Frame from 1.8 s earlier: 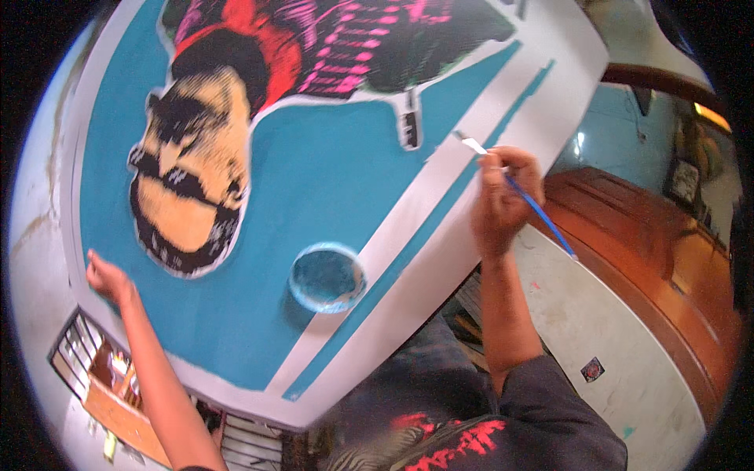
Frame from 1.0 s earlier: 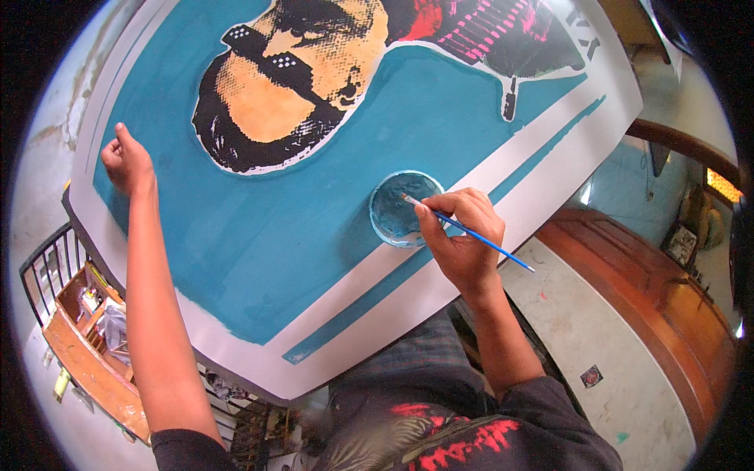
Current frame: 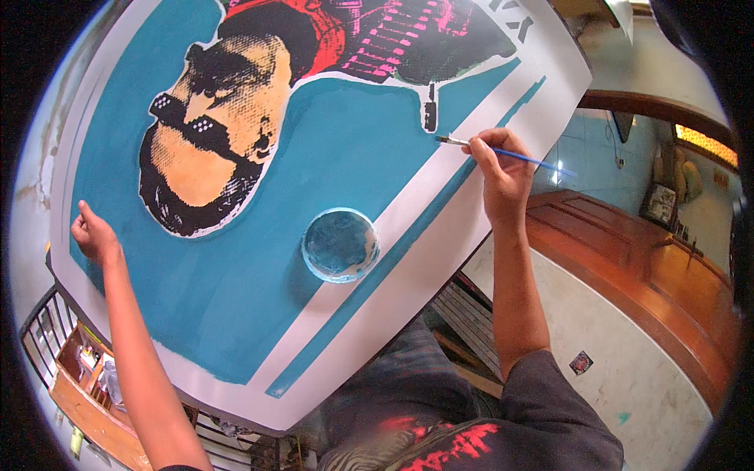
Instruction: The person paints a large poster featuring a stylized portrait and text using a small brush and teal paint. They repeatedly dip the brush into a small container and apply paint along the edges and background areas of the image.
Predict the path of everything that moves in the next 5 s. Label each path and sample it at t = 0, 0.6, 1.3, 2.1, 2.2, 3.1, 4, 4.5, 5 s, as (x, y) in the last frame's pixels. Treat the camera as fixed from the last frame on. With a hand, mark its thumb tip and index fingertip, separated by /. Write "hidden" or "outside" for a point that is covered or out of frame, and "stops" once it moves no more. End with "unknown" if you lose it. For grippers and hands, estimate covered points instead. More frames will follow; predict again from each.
blue-handled paintbrush: (504, 153) (500, 136) (508, 127) (494, 111) (493, 110) (499, 104) (500, 109) (514, 101) (494, 109)
left hand: (81, 200)/(86, 215) (79, 206)/(84, 220) (78, 206)/(83, 222) (76, 208)/(83, 224) (75, 208)/(83, 225) (75, 208)/(76, 227) (75, 210)/(77, 227) stops
right hand: (472, 141)/(469, 142) (460, 133)/(463, 135) (472, 128)/(472, 127) (455, 131)/(456, 127) (456, 130)/(456, 127) (462, 123)/(462, 118) (459, 128)/(461, 124) (470, 118)/(472, 114) (451, 130)/(454, 126)

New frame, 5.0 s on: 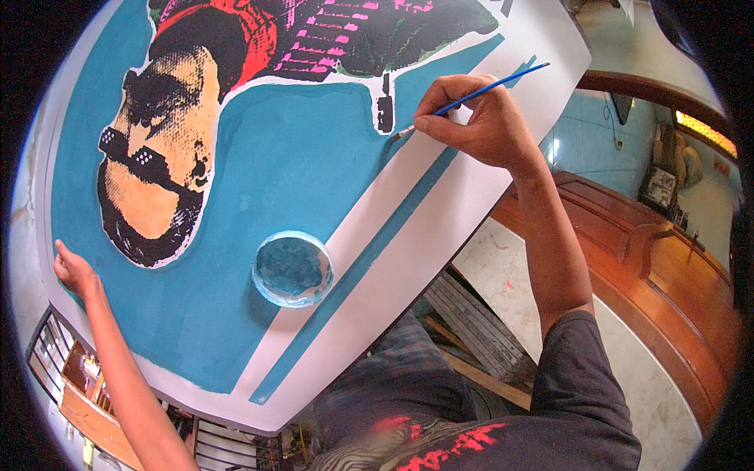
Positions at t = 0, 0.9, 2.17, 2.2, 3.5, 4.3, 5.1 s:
blue-handled paintbrush: (469, 98) (492, 88) (533, 339) (529, 336) (527, 258) (539, 308) (566, 290)
left hand: (57, 241)/(67, 253) (58, 242)/(63, 253) (60, 235)/(69, 230) (64, 237)/(71, 232) (299, 342)/(251, 332) (298, 308)/(242, 293) (302, 252)/(217, 237)
right hand: (416, 126)/(420, 120) (439, 111)/(442, 108) (523, 320)/(520, 322) (519, 323)/(516, 325) (517, 250)/(514, 251) (527, 297)/(524, 297) (557, 280)/(554, 279)

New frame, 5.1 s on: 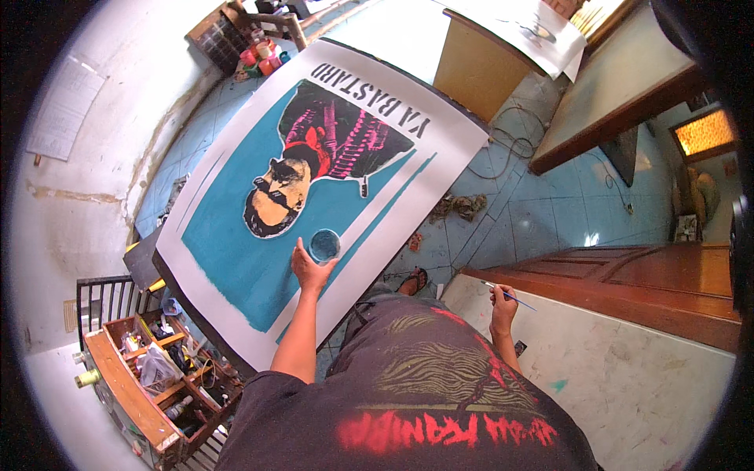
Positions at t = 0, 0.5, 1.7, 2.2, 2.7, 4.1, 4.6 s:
blue-handled paintbrush: (508, 294) (516, 301) (531, 239) (532, 213) (538, 188) (534, 101) (501, 79)
small plastic cup of teal paint: (324, 245) (325, 242) (317, 241) (332, 232) (385, 201) (464, 153) (456, 162)
left hand: (335, 260)/(297, 238) (336, 262)/(302, 238) (348, 262)/(310, 244) (358, 257)/(315, 242) (403, 232)/(358, 219) (469, 174)/(434, 174) (464, 176)/(432, 180)
right hand: (497, 286)/(495, 287) (506, 290)/(504, 292) (516, 238)/(515, 241) (519, 211)/(518, 214) (526, 186)/(526, 189) (525, 101)/(525, 101) (492, 81)/(492, 82)

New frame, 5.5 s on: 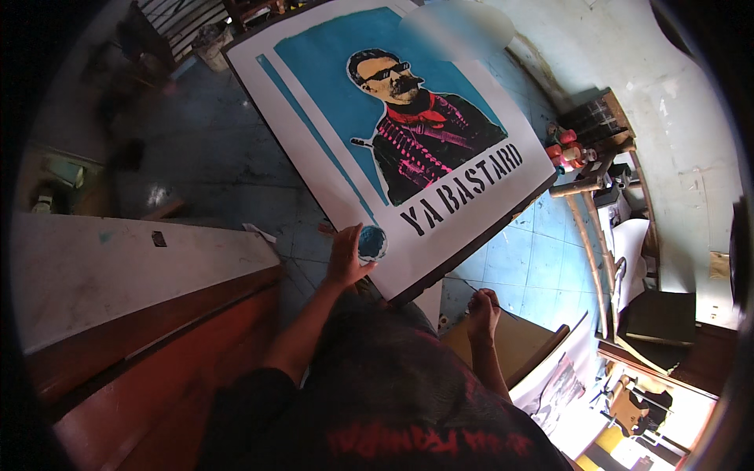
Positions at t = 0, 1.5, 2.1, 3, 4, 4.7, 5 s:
blue-handled paintbrush: (489, 300) (403, 218) (400, 213) (433, 173) (382, 202) stops
small plastic cup of teal paint: (371, 243) (369, 220) (370, 220) (365, 222) (317, 147) stops
left hand: (374, 261)/(362, 224) (386, 233)/(352, 211) (386, 233)/(353, 210) (382, 237)/(346, 214) (328, 162)/(300, 131) stops
right hand: (480, 292)/(480, 292) (385, 216)/(385, 213) (383, 212)/(383, 208) (409, 169)/(411, 167) (376, 190)/(381, 186) stops

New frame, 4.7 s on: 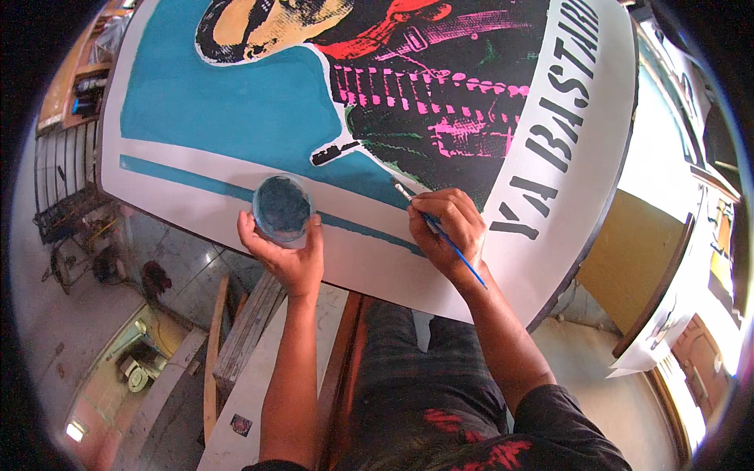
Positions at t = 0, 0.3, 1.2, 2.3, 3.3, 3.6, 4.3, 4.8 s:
blue-handled paintbrush: (438, 231) (438, 230) (437, 228) (449, 240) (435, 228) (443, 235) (462, 249) (469, 255)
right hand: (413, 212)/(421, 206) (413, 211)/(420, 204) (412, 212)/(419, 205) (426, 222)/(432, 218) (406, 211)/(414, 204) (419, 215)/(424, 211) (439, 229)/(446, 225) (450, 234)/(455, 232)

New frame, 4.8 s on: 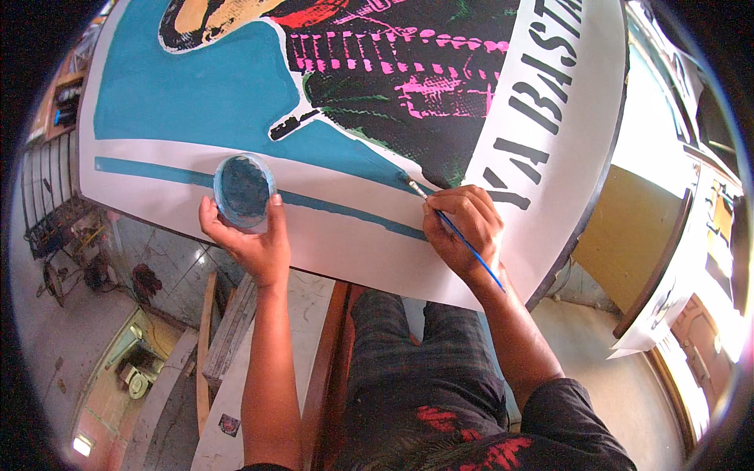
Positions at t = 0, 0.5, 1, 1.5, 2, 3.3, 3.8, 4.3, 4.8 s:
blue-handled paintbrush: (454, 230) (468, 238) (326, 205) (306, 189) (311, 204) (457, 226) (457, 222) (470, 231) (478, 235)
small plastic cup of teal paint: (244, 191) (243, 189) (261, 184) (262, 187) (261, 187) (253, 191) stops
left hand: (276, 197)/(204, 198) (276, 197)/(204, 199) (301, 194)/(221, 194) (307, 195)/(223, 193) (297, 194)/(223, 193) (293, 200)/(209, 199) (295, 197)/(210, 197) unknown
right hand: (431, 207)/(435, 203) (446, 213)/(451, 211) (289, 197)/(286, 186) (271, 183)/(271, 174) (280, 198)/(276, 191) (425, 203)/(432, 199) (424, 200)/(430, 198) (438, 209)/(444, 206) (445, 210)/(452, 210)

